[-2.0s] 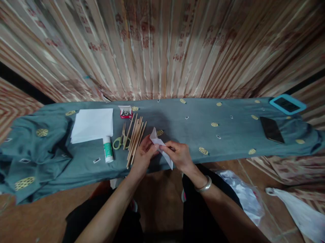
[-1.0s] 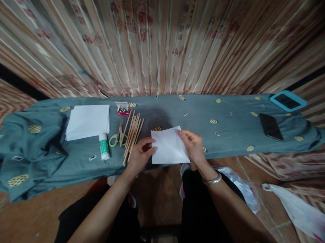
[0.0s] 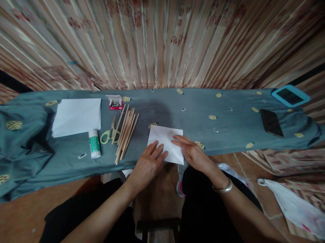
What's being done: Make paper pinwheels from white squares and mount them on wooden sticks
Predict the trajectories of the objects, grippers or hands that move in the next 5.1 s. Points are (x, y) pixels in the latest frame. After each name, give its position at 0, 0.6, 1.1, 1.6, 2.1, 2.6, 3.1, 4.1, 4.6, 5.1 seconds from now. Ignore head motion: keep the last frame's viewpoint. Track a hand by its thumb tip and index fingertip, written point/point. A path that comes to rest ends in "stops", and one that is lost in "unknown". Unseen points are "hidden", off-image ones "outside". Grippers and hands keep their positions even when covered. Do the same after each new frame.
white paper square: (166, 144) (161, 143) (157, 141) (155, 138) (154, 135) (156, 136) (157, 136) (156, 135) (157, 136) (159, 137)
left hand: (160, 160)/(167, 154) (155, 161)/(161, 155) (150, 158)/(156, 145) (148, 155)/(151, 146) (155, 155)/(159, 145) (159, 153)/(158, 140) (160, 153)/(157, 139) (161, 156)/(158, 140) (161, 158)/(157, 140) (160, 159)/(160, 141)
right hand: (183, 148)/(171, 141) (175, 153)/(169, 150) (166, 141)/(165, 135) (162, 135)/(163, 126) (161, 133)/(163, 123) (161, 133)/(163, 123) (161, 133)/(163, 123) (158, 134)/(161, 125) (158, 137)/(164, 123) (169, 136)/(175, 122)

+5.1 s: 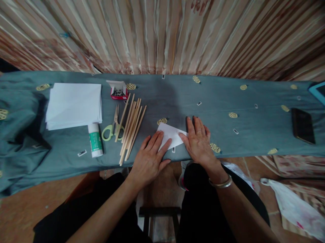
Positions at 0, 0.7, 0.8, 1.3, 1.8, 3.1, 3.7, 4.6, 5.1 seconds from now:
white paper square: (169, 136) (170, 137) (170, 137) (168, 138) (168, 138) (170, 140) (170, 145) (163, 143) (161, 144)
left hand: (169, 160)/(170, 140) (160, 162)/(165, 148) (157, 163)/(162, 149) (146, 169)/(152, 155) (140, 170)/(148, 158) (155, 155)/(162, 148) (150, 150)/(154, 143) (107, 127)/(109, 115) (115, 127)/(114, 118)
right hand: (180, 134)/(189, 119) (189, 132)/(196, 118) (191, 132)/(198, 118) (192, 132)/(198, 119) (198, 130)/(200, 118) (189, 140)/(181, 140) (188, 137)/(180, 137) (175, 130)/(171, 118) (176, 127)/(170, 116)

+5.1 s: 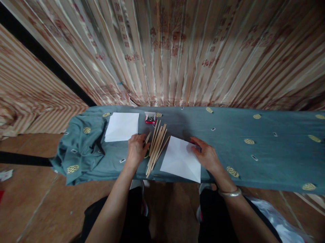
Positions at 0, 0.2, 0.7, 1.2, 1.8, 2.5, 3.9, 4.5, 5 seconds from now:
white paper square: (182, 159) (183, 156) (193, 152) (193, 152) (193, 152) (183, 141) (159, 124) (163, 126) (164, 125)
green-handled scissors: (146, 143) (147, 140) (142, 130) (176, 149) (196, 149) (215, 144) (184, 163) stops
left hand: (147, 142)/(147, 136) (146, 139)/(145, 132) (145, 129)/(144, 125) (181, 146)/(178, 144) (193, 152)/(191, 140) (171, 142)/(165, 128) (148, 130)/(146, 123) (152, 131)/(151, 125) (153, 131)/(151, 124)
right hand: (194, 147)/(189, 138) (196, 145)/(192, 135) (202, 142)/(198, 136) (190, 165)/(188, 156) (194, 159)/(196, 158) (210, 148)/(207, 154) (188, 174)/(179, 178) (188, 174)/(182, 179) (189, 174)/(183, 179)

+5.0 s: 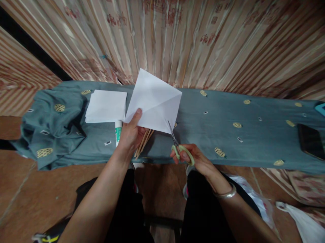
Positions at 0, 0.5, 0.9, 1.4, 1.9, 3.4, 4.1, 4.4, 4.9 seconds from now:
white paper square: (154, 102) (153, 102) (153, 102) (154, 102) (160, 106) (164, 109) (166, 111) (166, 110) (162, 109)
left hand: (141, 109)/(139, 102) (140, 109)/(137, 100) (139, 109)/(137, 101) (140, 109)/(137, 100) (147, 111)/(147, 106) (153, 114)/(152, 109) (153, 114)/(152, 109) (153, 114)/(152, 108) (148, 113)/(149, 107)
right hand: (179, 153)/(172, 159) (178, 154)/(177, 162) (177, 155)/(177, 164) (177, 155)/(177, 163) (178, 152)/(176, 161) stops

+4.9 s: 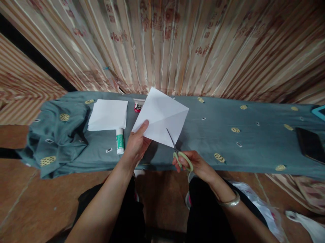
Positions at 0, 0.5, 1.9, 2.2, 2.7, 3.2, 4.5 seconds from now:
white paper square: (161, 117) (170, 134) (156, 116) (153, 114) (161, 118) stops
green-handled scissors: (177, 151) (220, 131) (187, 142) (183, 154) stops
left hand: (148, 121)/(149, 116) (157, 130)/(158, 128) (145, 121)/(147, 115) (141, 119)/(143, 112) (149, 121)/(152, 119) stops
right hand: (177, 158)/(174, 167) (213, 140)/(207, 140) (184, 147)/(183, 156) (183, 161)/(181, 168) (182, 160)/(183, 168) (182, 161)/(182, 168) (181, 163)/(180, 167)

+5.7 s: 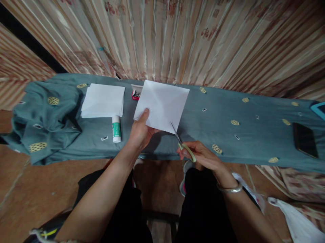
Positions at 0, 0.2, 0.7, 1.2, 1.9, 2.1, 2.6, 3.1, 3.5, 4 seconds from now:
white paper square: (161, 106) (161, 106) (161, 106) (160, 106) (166, 110) (166, 110) (165, 109) (168, 111) stops
left hand: (149, 109)/(152, 105) (148, 110)/(152, 105) (148, 110)/(152, 106) (148, 110)/(151, 104) (152, 113)/(156, 108) (152, 112)/(156, 107) (152, 112)/(155, 108) (155, 113)/(157, 109) (154, 113)/(155, 108) (155, 114)/(158, 110)

